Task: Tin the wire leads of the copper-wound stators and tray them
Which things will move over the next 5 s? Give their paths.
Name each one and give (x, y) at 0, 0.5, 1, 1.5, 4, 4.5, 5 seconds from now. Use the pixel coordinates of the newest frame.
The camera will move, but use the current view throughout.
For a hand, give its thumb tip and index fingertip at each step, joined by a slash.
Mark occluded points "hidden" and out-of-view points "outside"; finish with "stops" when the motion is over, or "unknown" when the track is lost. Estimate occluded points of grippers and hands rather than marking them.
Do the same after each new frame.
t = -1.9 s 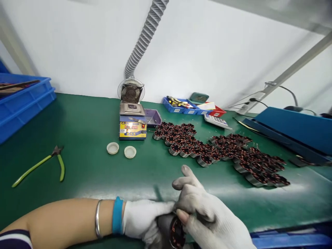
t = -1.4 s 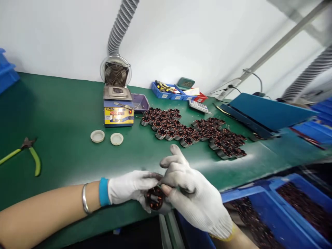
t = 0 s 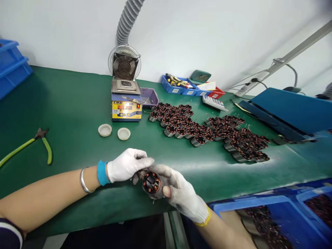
copper-wound stator: (152, 184) (162, 174) (140, 130) (132, 129) outside outside hidden
left hand: (158, 160)/(144, 166) (150, 148)/(137, 158) (157, 196)/(151, 192) (158, 196)/(152, 191) unknown
right hand: (166, 189)/(151, 168) (174, 173)/(156, 164) (140, 129)/(141, 127) (129, 128)/(132, 125) outside outside (186, 153)/(188, 137)

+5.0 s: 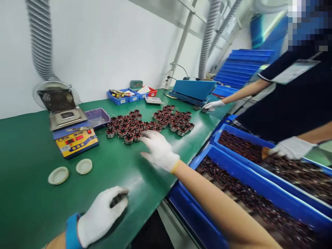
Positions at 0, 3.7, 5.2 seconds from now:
copper-wound stator: hidden (112, 188) (84, 217)
left hand: (127, 197)/(130, 194) (116, 173)/(116, 173) (85, 164)/(90, 169)
right hand: (145, 155)/(141, 141) (140, 166)/(140, 170) (95, 195)/(101, 192)

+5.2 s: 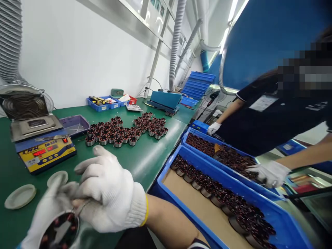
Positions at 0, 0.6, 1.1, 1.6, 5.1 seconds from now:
copper-wound stator: (60, 232) (84, 212) (85, 208) (105, 185) (205, 185)
left hand: (60, 175)/(66, 181) (88, 183)/(94, 197) (80, 176)/(92, 197) (91, 190)/(91, 197) unknown
right hand: (74, 202)/(80, 199) (88, 188)/(87, 196) (90, 218)/(81, 192) (105, 191)/(103, 173) (195, 186)/(200, 179)

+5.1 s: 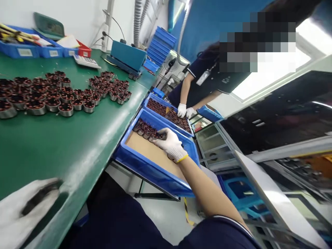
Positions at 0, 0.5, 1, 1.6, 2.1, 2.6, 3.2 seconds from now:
copper-wound stator: (160, 137) (169, 150) hidden hidden hidden hidden hidden
bunch of copper-wound stators: (110, 86) (110, 86) (110, 86) (117, 91) (108, 105) (87, 131) (67, 145)
copper-wound stator: hidden hidden hidden hidden hidden (114, 104) (100, 117)
right hand: (152, 140)/(157, 134) (166, 151)/(170, 153) (135, 101)/(140, 94) (119, 81)/(123, 79) (109, 93)/(112, 87) (91, 110)/(101, 102) (70, 127)/(85, 114)

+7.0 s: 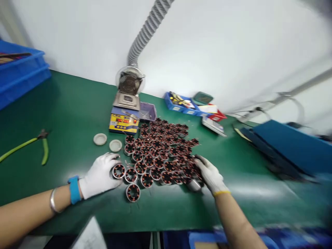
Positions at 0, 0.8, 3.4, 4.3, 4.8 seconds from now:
copper-wound stator: (119, 172) (112, 167) (86, 194) (98, 177) (98, 173)
copper-wound stator: (195, 184) (197, 182) (199, 177) stops
left hand: (117, 179)/(119, 165) (118, 171)/(118, 161) (100, 161)/(100, 176) (103, 157)/(103, 179) (107, 157)/(101, 169)
right hand: (194, 160)/(194, 156) (198, 178)/(201, 173) (100, 197)/(86, 198) (111, 173)/(109, 174) (120, 169)/(118, 174)

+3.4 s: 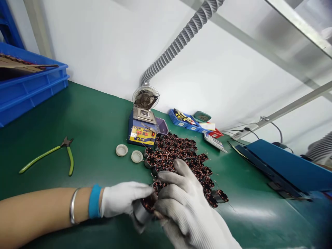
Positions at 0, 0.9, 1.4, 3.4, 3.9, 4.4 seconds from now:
copper-wound stator: (144, 207) (141, 189) (140, 185) hidden (141, 175) (137, 184)
left hand: (150, 172)/(144, 189) (146, 168)/(141, 193) (146, 168)/(137, 181) unknown
right hand: (162, 210)/(152, 211) (151, 185)/(151, 187) (164, 182)/(159, 187) unknown

